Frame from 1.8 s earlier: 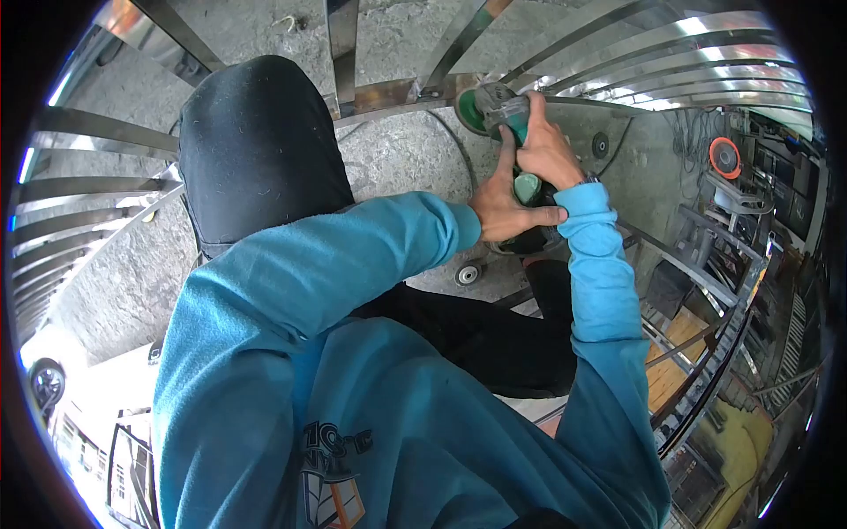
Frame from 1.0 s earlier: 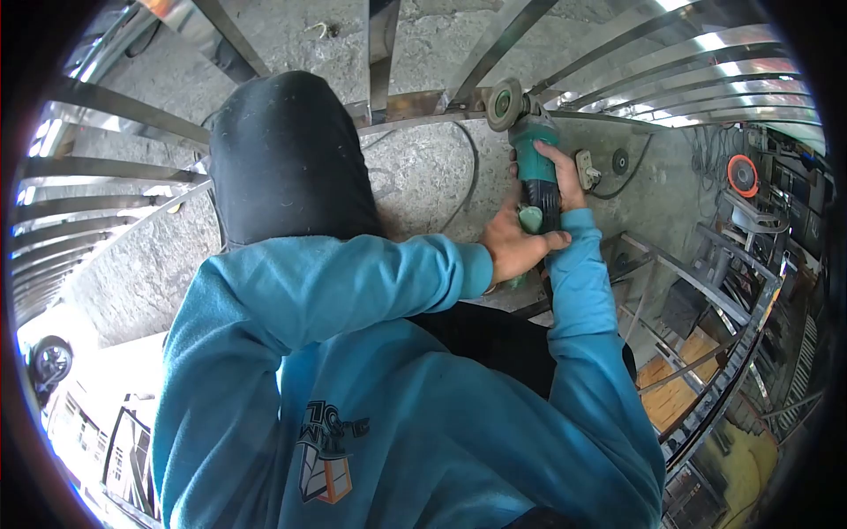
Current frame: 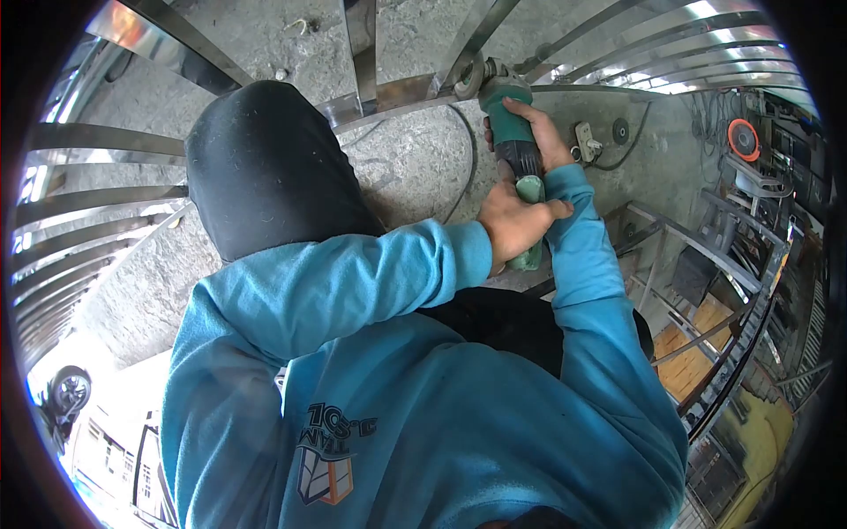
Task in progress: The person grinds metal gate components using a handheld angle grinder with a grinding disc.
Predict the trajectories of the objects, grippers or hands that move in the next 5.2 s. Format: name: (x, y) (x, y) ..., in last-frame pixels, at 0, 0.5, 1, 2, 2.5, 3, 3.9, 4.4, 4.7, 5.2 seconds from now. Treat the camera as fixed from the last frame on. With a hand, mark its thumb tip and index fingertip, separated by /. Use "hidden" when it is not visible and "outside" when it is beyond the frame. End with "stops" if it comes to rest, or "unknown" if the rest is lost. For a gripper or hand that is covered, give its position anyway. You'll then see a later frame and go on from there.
teal angle grinder: (508, 116) (514, 118) (512, 120) (441, 115) (466, 137) (449, 123) (442, 119) (477, 144) (442, 129) (439, 136)
green polishing compound bar in wrapper: (529, 192) (524, 182) (527, 187) (450, 181) (473, 201) (459, 186) (453, 178) (489, 208) (485, 193) (491, 200)
left hand: (561, 206)/(534, 180) (561, 195)/(519, 169) (565, 202)/(516, 176) (477, 155)/(428, 137) (497, 173)/(489, 175) (496, 159)/(478, 157) (483, 152)/(470, 159) (531, 202)/(505, 189) (516, 196)/(447, 158) (518, 206)/(441, 169)
right hand: (506, 99)/(490, 116) (508, 100)/(494, 115) (508, 106)/(492, 119) (435, 132)/(455, 72) (460, 155)/(480, 96) (438, 140)/(463, 80) (436, 140)/(460, 77) (467, 143)/(478, 113) (433, 119)/(428, 122) (429, 130)/(431, 120)

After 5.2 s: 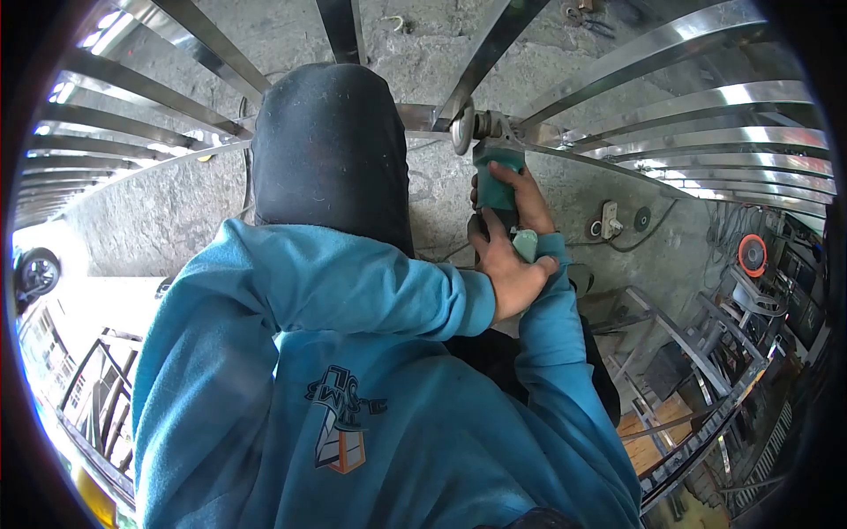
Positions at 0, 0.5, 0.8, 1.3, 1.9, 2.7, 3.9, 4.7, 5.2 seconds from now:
teal angle grinder: (498, 175) (496, 179) (510, 176) (575, 253) (605, 242) (655, 227) (690, 254) (663, 268) (655, 280)
green polishing compound bar in wrapper: (525, 246) (520, 249) (517, 246) (534, 307) (559, 271) (628, 272) (679, 271) (636, 281) (633, 286)
left hand: (548, 258)/(489, 204) (538, 263)/(485, 211) (544, 255)/(513, 221) (542, 333)/(556, 282) (574, 310)/(598, 255) (655, 284)/(634, 240) (674, 301)/(687, 259) (633, 289)/(657, 281) (632, 295)/(653, 287)
right hand: (490, 166)/(492, 157) (487, 173)/(489, 162) (493, 176)/(529, 140) (571, 240)/(592, 230) (614, 218)/(600, 221) (650, 227)/(673, 209) (691, 238)/(680, 237) (668, 264)/(660, 255) (660, 272)/(651, 266)

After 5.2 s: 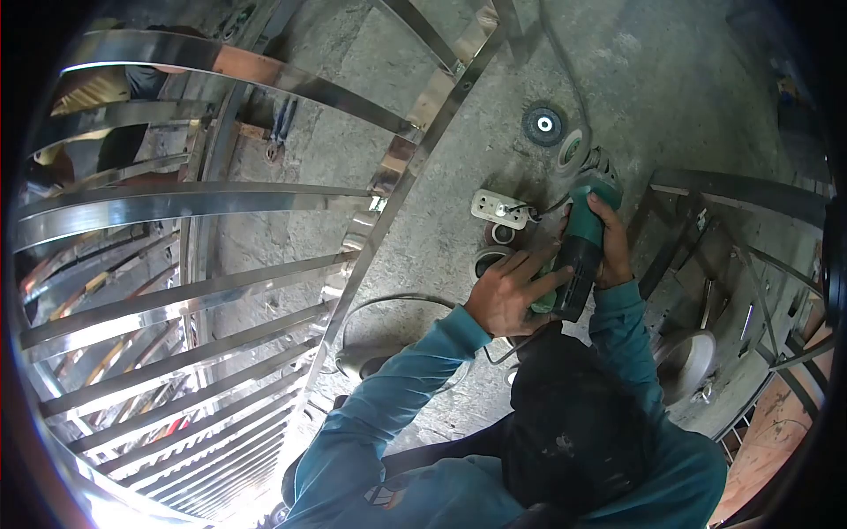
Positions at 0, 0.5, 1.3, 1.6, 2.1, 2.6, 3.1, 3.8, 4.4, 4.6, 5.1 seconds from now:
teal angle grinder: (585, 227) (588, 231) (596, 226) (574, 215) (564, 221) (580, 218) (575, 216) (577, 204) (588, 153) (571, 94) (529, 54)
green polishing compound bar in wrapper: (543, 299) (545, 305) (543, 289) (476, 183) (518, 150) (467, 195) (431, 227) stops
left hand: (547, 317)/(568, 271) (549, 323)/(573, 281) (540, 311)/(546, 264) (464, 158)/(456, 153) (544, 153)/(504, 132) (462, 184)/(452, 178) (513, 263)/(496, 221) (552, 301)/(575, 268) (606, 264)/(596, 195) (634, 218)/(564, 122) (629, 138)/(555, 81)
right hand: (592, 193)/(572, 203) (593, 201)/(577, 208) (588, 202)/(601, 185) (557, 204)/(597, 162) (544, 214)/(586, 170) (565, 209)/(610, 172) (574, 199)/(568, 181) (580, 180)/(566, 179) (571, 128)/(574, 123) (557, 70)/(557, 75) (505, 41)/(521, 49)

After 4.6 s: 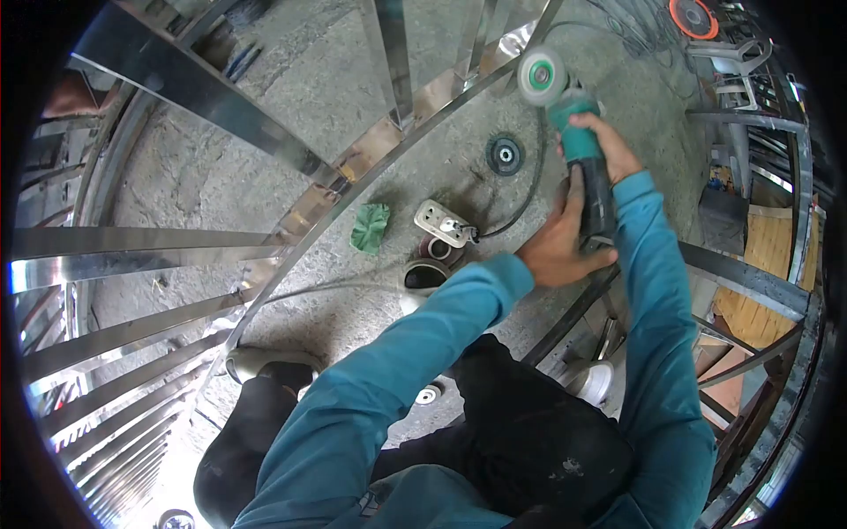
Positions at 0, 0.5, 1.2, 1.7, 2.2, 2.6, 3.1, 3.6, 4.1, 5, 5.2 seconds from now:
teal angle grinder: (580, 143) (559, 96) (560, 97) (586, 112) (560, 106) (558, 113) (552, 127) (538, 153) (509, 137) (500, 135) (512, 134)
left hand: (614, 259)/(569, 164) (635, 197)/(570, 126) (635, 193)/(569, 125) (643, 215)/(586, 142) (630, 194)/(563, 134) (624, 196)/(561, 140) (599, 200)/(533, 132) (597, 230)/(517, 161) (582, 201)/(490, 142) (568, 199)/(477, 141) (576, 209)/(485, 142)
right hand: (570, 117)/(560, 119) (540, 75)/(538, 85) (529, 78)/(537, 89) (566, 85)/(563, 97) (535, 80)/(536, 99) (537, 88)/(537, 105) (535, 102)/(533, 108) (516, 127)/(514, 114) (479, 116)/(482, 111) (469, 118)/(474, 111) (482, 114)/(484, 107)

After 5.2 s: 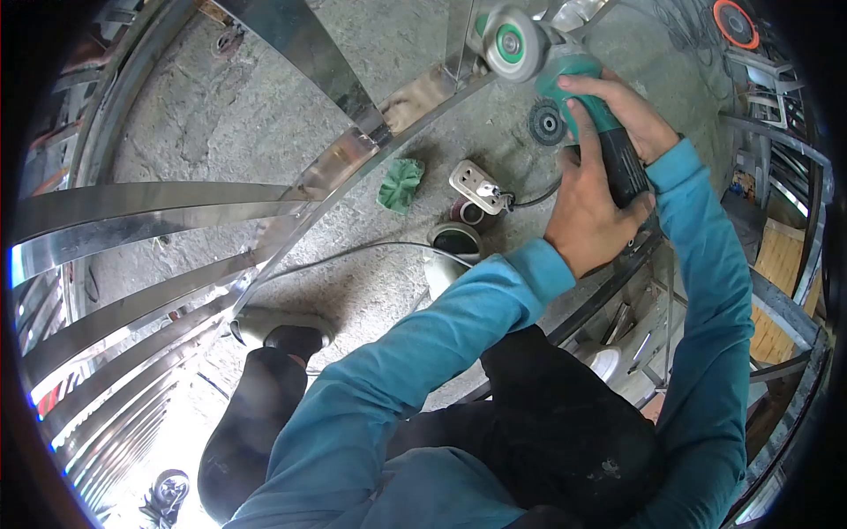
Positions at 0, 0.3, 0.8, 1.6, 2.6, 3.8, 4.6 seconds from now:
teal angle grinder: (588, 108) (593, 107) (573, 113) (587, 154) (595, 167) (561, 159) (492, 131)
left hand: (644, 201)/(557, 110) (652, 204)/(566, 109) (637, 202)/(550, 118) (639, 255)/(566, 159) (618, 279)/(563, 176) (641, 288)/(544, 196) (626, 239)/(549, 156)
right hand: (560, 81)/(552, 72) (572, 76)/(561, 70) (546, 87)/(539, 87) (577, 128)/(570, 109) (590, 165)/(578, 111) (545, 178)/(545, 84) (503, 149)/(471, 52)

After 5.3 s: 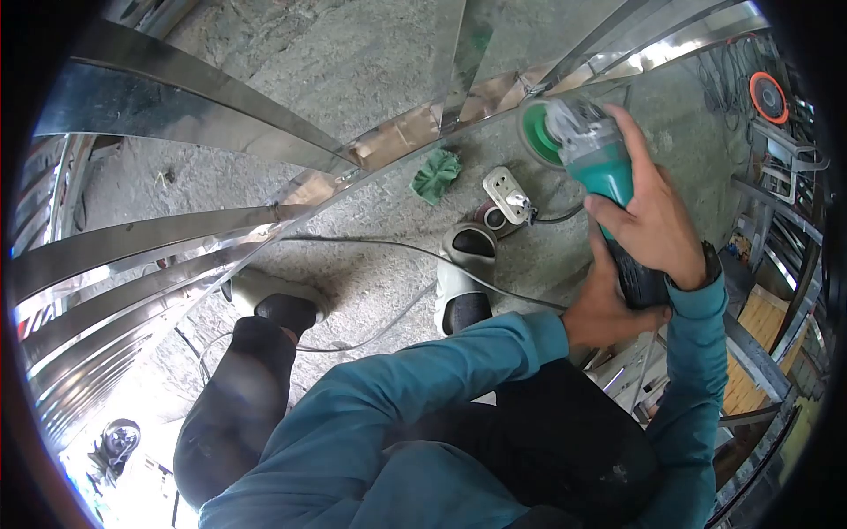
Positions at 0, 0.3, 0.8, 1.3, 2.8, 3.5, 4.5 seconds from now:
teal angle grinder: (606, 183) (571, 154) (587, 163) (535, 159) (548, 162) (594, 216) (601, 198)
left hand: (664, 315)/(598, 210) (647, 282)/(588, 184) (638, 286)/(550, 186) (582, 289)/(509, 186) (585, 268)/(519, 189) (624, 320)/(567, 241) (654, 319)/(601, 225)
right hand: (602, 200)/(611, 103) (569, 178)/(570, 82) (577, 169)/(579, 121) (540, 150)/(522, 140) (543, 155)/(541, 128) (577, 231)/(619, 156) (590, 221)/(607, 125)

